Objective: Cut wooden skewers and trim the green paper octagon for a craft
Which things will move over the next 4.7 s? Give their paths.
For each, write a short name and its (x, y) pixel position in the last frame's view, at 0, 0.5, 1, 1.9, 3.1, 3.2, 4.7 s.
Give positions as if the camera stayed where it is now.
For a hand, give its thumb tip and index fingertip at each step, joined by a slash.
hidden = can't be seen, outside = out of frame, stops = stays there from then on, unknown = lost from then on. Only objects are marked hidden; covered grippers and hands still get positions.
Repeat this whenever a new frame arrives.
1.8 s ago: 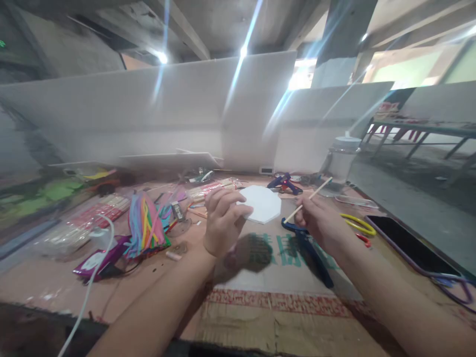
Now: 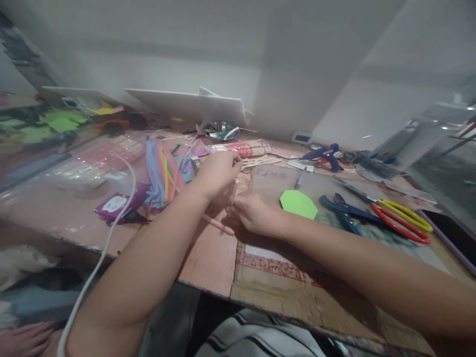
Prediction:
single wooden skewer: (234, 192) (333, 199) (324, 212) (323, 211) (394, 148) (395, 147) hidden
bunch of loose wooden skewers: (258, 162) (258, 162) (258, 162) (258, 162) (265, 159) (266, 159) (408, 170)
left hand: (240, 163)/(240, 166) (314, 219)/(320, 225) (317, 220)/(318, 232) (312, 223)/(315, 232) unknown
right hand: (234, 205)/(232, 209) (333, 190)/(333, 200) (320, 202)/(320, 209) (322, 200)/(320, 208) (371, 154)/(358, 158) (374, 153)/(359, 158) (447, 142)/(405, 155)

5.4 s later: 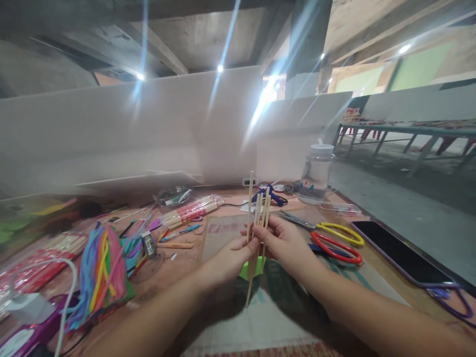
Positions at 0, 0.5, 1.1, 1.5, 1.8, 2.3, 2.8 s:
bunch of loose wooden skewers: (260, 226) (263, 228) (302, 188) (321, 192) (329, 188) (253, 232) (248, 245)
left hand: (267, 237)/(275, 243) (265, 240)/(277, 260) (233, 217)/(236, 214) (183, 193)/(187, 192) (180, 193)/(184, 192) (249, 223)/(251, 228) (247, 224)/(249, 235)
right hand: (250, 226)/(249, 228) (253, 223)/(252, 224) (290, 183)/(291, 195) (320, 166)/(322, 165) (331, 159)/(330, 160) (241, 234)/(245, 243) (239, 243)/(242, 261)

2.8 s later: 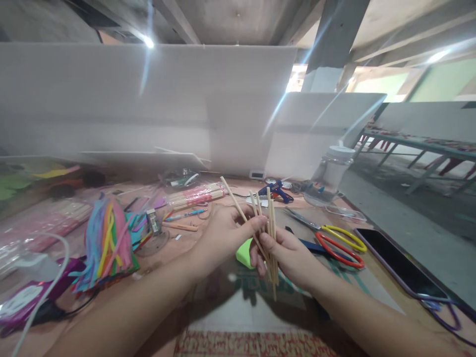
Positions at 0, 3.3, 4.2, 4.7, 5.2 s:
bunch of loose wooden skewers: (266, 238) (191, 218) stops
plastic packet of skewers: (196, 195) (203, 192) (211, 175) (240, 202) (194, 196)
left hand: (267, 217)/(265, 228) (197, 201)/(197, 190) (197, 191)/(203, 173) (216, 208)/(231, 190) (190, 203)/(191, 191)

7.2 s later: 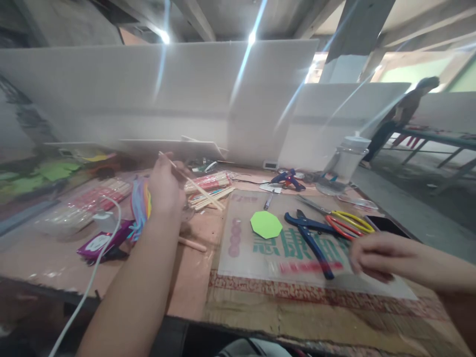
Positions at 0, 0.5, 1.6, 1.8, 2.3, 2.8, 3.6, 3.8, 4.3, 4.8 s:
single wooden skewer: (193, 182) (236, 177) (246, 218) (246, 217) (269, 216) (270, 206) (285, 231) (289, 235) (293, 239) (298, 244)
single wooden skewer: (195, 184) (235, 181) (245, 213) (242, 207) (235, 207) stops
blue cutting pliers: (306, 231) (306, 231) (302, 228) (301, 226) (293, 220) (305, 219) (301, 233) (304, 236) (300, 233) (309, 243)
left hand: (165, 152)/(173, 155) (239, 178)/(241, 179) (244, 214)/(244, 219) (246, 206)/(248, 211) (283, 223)/(275, 233) (269, 208)/(269, 218) (274, 234)/(281, 246) (278, 237)/(286, 250) (276, 235)/(284, 244) (284, 248)/(290, 259)

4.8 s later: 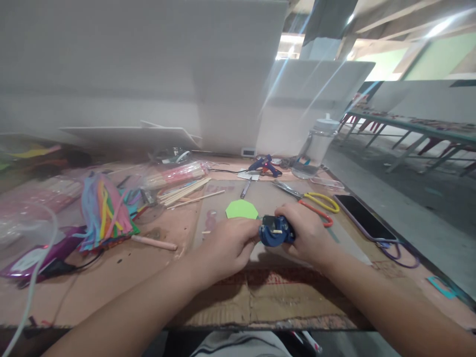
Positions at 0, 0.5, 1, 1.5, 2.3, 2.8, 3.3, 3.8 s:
single wooden skewer: (268, 232) (260, 226) (253, 221) (245, 193) (223, 192) (216, 192) (247, 206) (238, 204)
blue cutting pliers: (276, 231) (274, 222) (265, 221) (274, 206) (275, 205) (276, 201) stops
left hand: (254, 238)/(259, 249) (254, 231)/(258, 240) (274, 236)/(267, 209) (255, 221)/(255, 208) unknown
right hand: (277, 231)/(273, 220) (278, 229)/(272, 221) (270, 225)/(266, 211) (285, 219)/(281, 212) (282, 214)/(282, 199) (275, 209)/(285, 194) (266, 229)/(259, 219) (282, 239)/(281, 242)

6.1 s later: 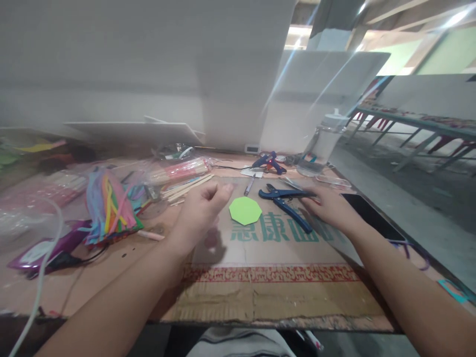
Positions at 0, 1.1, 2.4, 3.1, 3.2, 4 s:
single wooden skewer: (227, 188) (239, 197) (241, 199) (237, 206) (237, 206) (235, 213)
blue cutting pliers: (283, 202) (269, 199) stops
red and yellow scissors: (297, 186) (317, 203) (324, 189) (279, 212) (279, 213) (280, 219)
left hand: (233, 186)/(213, 205) (242, 196)/(245, 200) (244, 195)/(247, 200) (247, 205)/(254, 207) (245, 206)/(254, 206) (241, 215)/(255, 213)
right hand: (304, 197)/(301, 191) (314, 197)/(315, 192) (324, 190)/(324, 178) (271, 225)/(276, 211) (269, 226)/(274, 213) (268, 234)/(273, 217)

